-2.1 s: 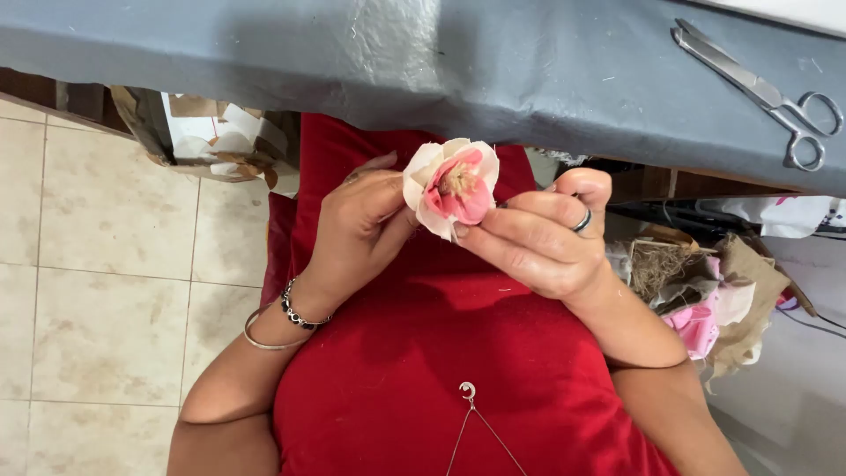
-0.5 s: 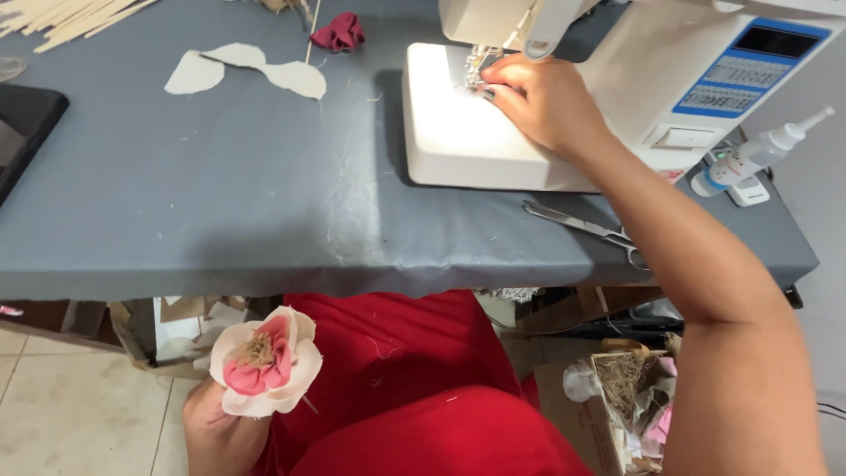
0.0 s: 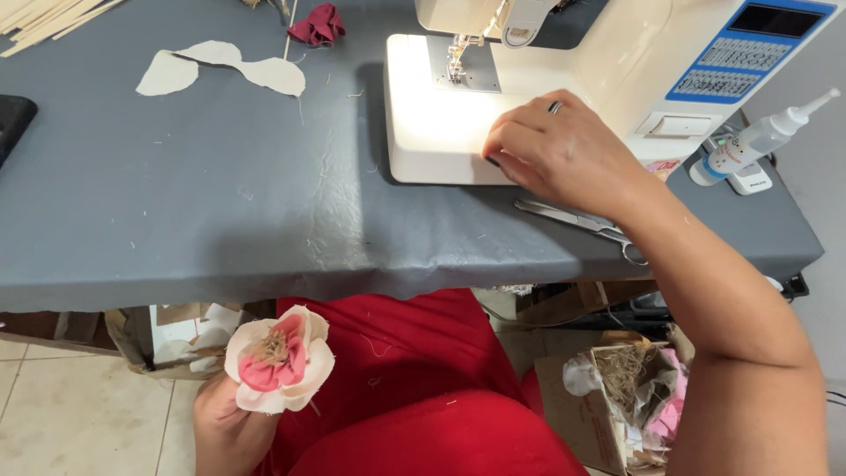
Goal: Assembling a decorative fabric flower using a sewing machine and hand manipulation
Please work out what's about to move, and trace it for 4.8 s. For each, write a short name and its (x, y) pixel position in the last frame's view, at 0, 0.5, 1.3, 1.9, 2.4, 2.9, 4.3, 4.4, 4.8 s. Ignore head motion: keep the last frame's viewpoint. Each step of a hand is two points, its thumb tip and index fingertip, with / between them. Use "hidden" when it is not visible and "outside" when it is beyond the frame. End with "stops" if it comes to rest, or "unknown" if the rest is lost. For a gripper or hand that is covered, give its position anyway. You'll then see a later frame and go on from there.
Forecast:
cream and pink fabric flower on a stick: (279, 360) (286, 359) (360, 360) (404, 306) (529, 298) (535, 318) (567, 333) (556, 310) (562, 297)
white sewing thread: hidden hidden hidden (498, 198) (513, 223) (513, 252) (520, 243) (516, 236) (531, 237)
left hand: (294, 378)/(281, 350) (300, 378)/(292, 357) (341, 372)/(335, 385) (390, 343)/(396, 360) (487, 309)/(463, 336) (495, 314)/(448, 320) (522, 328)/(493, 345) (522, 310)/(490, 323) (523, 292)/(482, 298)
right hand: (494, 148)/(496, 151) (493, 97)/(487, 77) (494, 141)/(504, 148) (490, 290)/(483, 288) (474, 416)/(497, 414) (482, 465)/(501, 456) (547, 312)/(521, 290) (547, 340)/(542, 303) (537, 359)/(545, 358)

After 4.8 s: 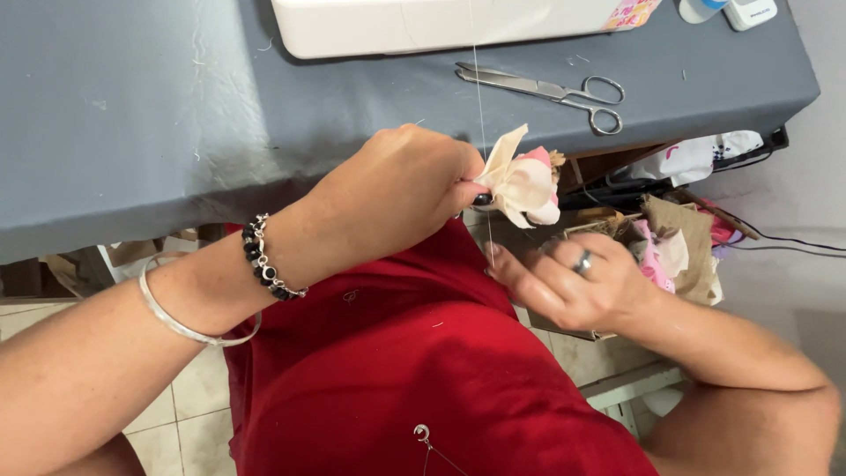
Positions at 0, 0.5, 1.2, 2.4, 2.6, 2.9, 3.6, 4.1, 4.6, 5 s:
cream and pink fabric flower on a stick: (521, 182) (509, 193) (539, 169) (535, 159) (556, 144) (540, 81) (498, 84) (546, 108) (524, 168) (531, 172)
white sewing thread: (480, 112) (478, 108) (489, 93) (498, 86) (504, 72) (503, 95) (501, 154) (501, 166) (493, 51) (484, 58)
left hand: (476, 183)/(426, 197) (433, 179)/(454, 198) (438, 173)/(452, 193) (431, 157)/(460, 177) (476, 150)/(479, 160) (484, 129)/(504, 131) (459, 125)/(469, 123) (484, 129)/(472, 152) (482, 136)/(472, 141) (478, 146)/(480, 142)
right hand: (495, 256)/(503, 255) (522, 136)/(508, 151) (519, 96)/(520, 102) (520, 48)/(506, 41) (539, 47)/(524, 33) (574, 77)/(570, 52) (555, 171)/(552, 167) (513, 236)/(523, 223) (558, 93)/(538, 85) (509, 100)/(490, 94)

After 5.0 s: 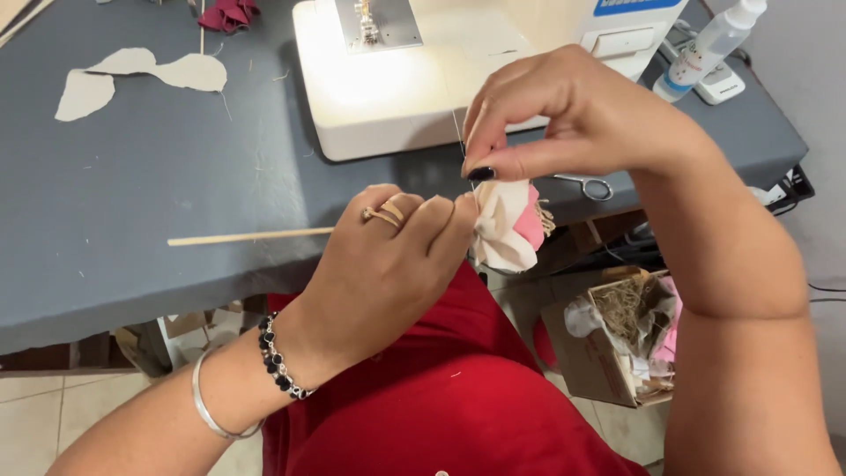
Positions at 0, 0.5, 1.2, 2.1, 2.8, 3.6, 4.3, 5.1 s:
cream and pink fabric flower on a stick: (508, 225) (490, 175) (481, 151) (478, 138) (470, 138) (499, 183) (488, 186) (476, 225)
white sewing thread: (461, 143) hidden hidden hidden hidden (446, 139) (438, 143) (431, 148)
left hand: (464, 207)/(465, 204) (429, 191)/(438, 196) (439, 193)/(451, 171) (445, 187)/(450, 165) (436, 183)/(446, 159) (443, 188)/(444, 186) (432, 198)/(435, 192) (404, 199)/(426, 205)
right hand: (483, 172)/(470, 168) (503, 174)/(480, 170) (475, 216)/(504, 198) (498, 181)/(504, 183) (488, 254)/(478, 263) (476, 217)/(509, 127) (459, 220)/(490, 148) (519, 236)/(462, 204)

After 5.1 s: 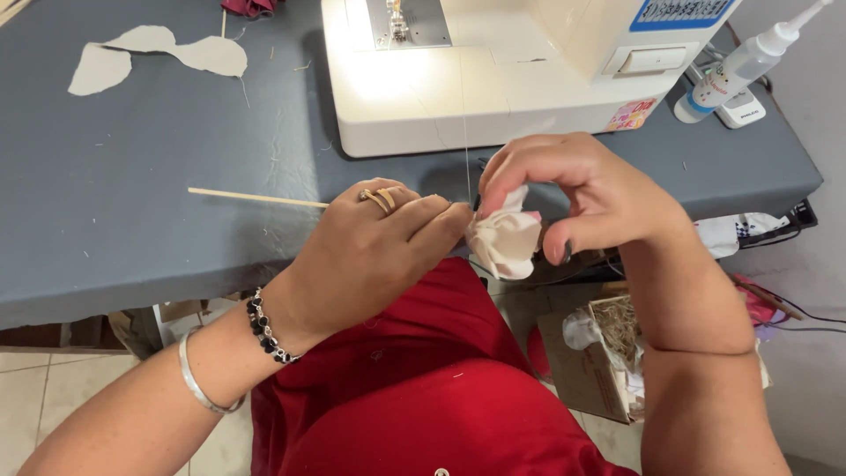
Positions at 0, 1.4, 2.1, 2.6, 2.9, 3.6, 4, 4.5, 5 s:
cream and pink fabric flower on a stick: (506, 235) (477, 198) (469, 159) (418, 178) (418, 192) (484, 278) (459, 227) (441, 153) (424, 185)
white sewing thread: (467, 156) (444, 162) (460, 199) (470, 219) (469, 210) (445, 222) (436, 153) (457, 181) (473, 204)
left hand: (436, 204)/(456, 211) (441, 203)/(403, 224) (446, 201)/(448, 215) (425, 223)/(429, 226) (423, 236)/(425, 241) (421, 261)/(430, 264) (420, 228)/(390, 250) (419, 200)/(422, 210) (428, 230)/(427, 234)
right hand: (553, 250)/(491, 214) (424, 119)/(419, 131) (477, 217)/(465, 214) (528, 198)/(520, 193) (505, 155)/(495, 151) (416, 160)/(415, 164) (432, 165)/(412, 166) (484, 189)/(480, 183) (513, 159)/(505, 155)

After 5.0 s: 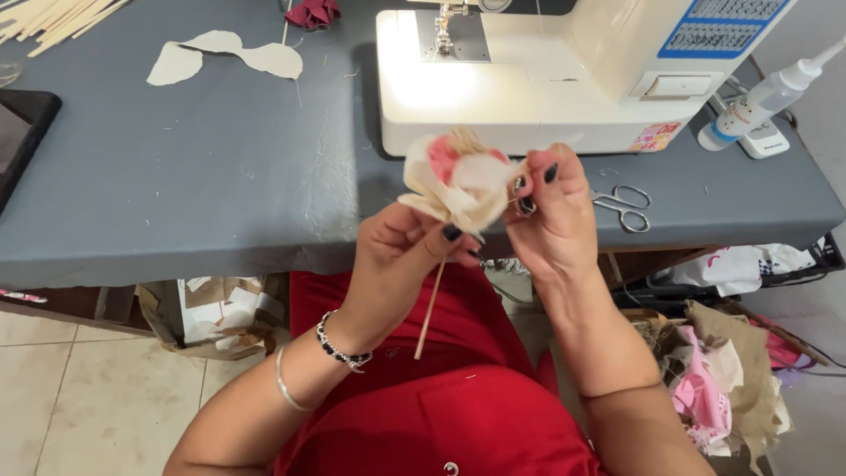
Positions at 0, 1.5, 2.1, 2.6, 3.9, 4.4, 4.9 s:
cream and pink fabric flower on a stick: (460, 182) (480, 200) (445, 180) (521, 304) (420, 174) (504, 294) (476, 331)
white sewing thread: (502, 208) hidden (494, 214) (496, 245) (474, 206) (488, 148) (476, 219)
left hand: (461, 224)/(459, 229) (452, 211)/(449, 229) (449, 225)/(451, 229) (474, 295)/(488, 290) (425, 218)/(429, 226) (464, 285)/(474, 279) (453, 320)/(457, 311)
right hand: (543, 167)/(535, 164) (476, 153)/(460, 150) (546, 161)/(527, 157) (473, 175)/(456, 193) (537, 168)/(519, 162) (488, 176)/(475, 173) (509, 206)/(493, 185)

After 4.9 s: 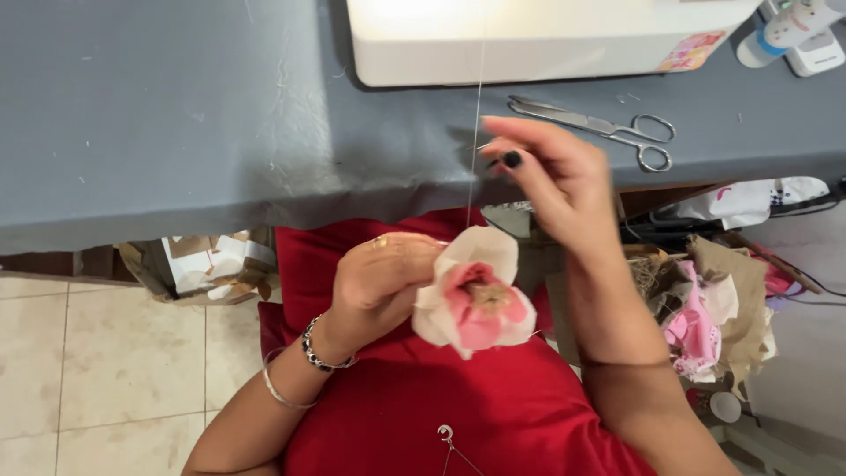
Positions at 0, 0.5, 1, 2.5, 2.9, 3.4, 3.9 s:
cream and pink fabric flower on a stick: (473, 294) (246, 227) (199, 190) (185, 205) (211, 197) (148, 235) (237, 182)
metal scissors: (598, 126) (602, 132) (579, 136) (317, 283) (338, 270) (441, 198) (457, 146)
white sewing thread: (473, 165) (336, 134) (301, 95) hidden hidden hidden hidden
left hand: (447, 283)/(452, 272) (303, 235)/(319, 231) (249, 220)/(256, 189) (235, 220)/(203, 169) (263, 230)/(239, 190) (208, 248)/(211, 218) (160, 205)/(180, 203)
right hand: (513, 147)/(494, 122) (669, 160)/(643, 136) (616, 187)/(624, 157) (387, 346)/(405, 337) (380, 334)/(416, 326) (462, 262)/(488, 232) (494, 158)/(467, 138)

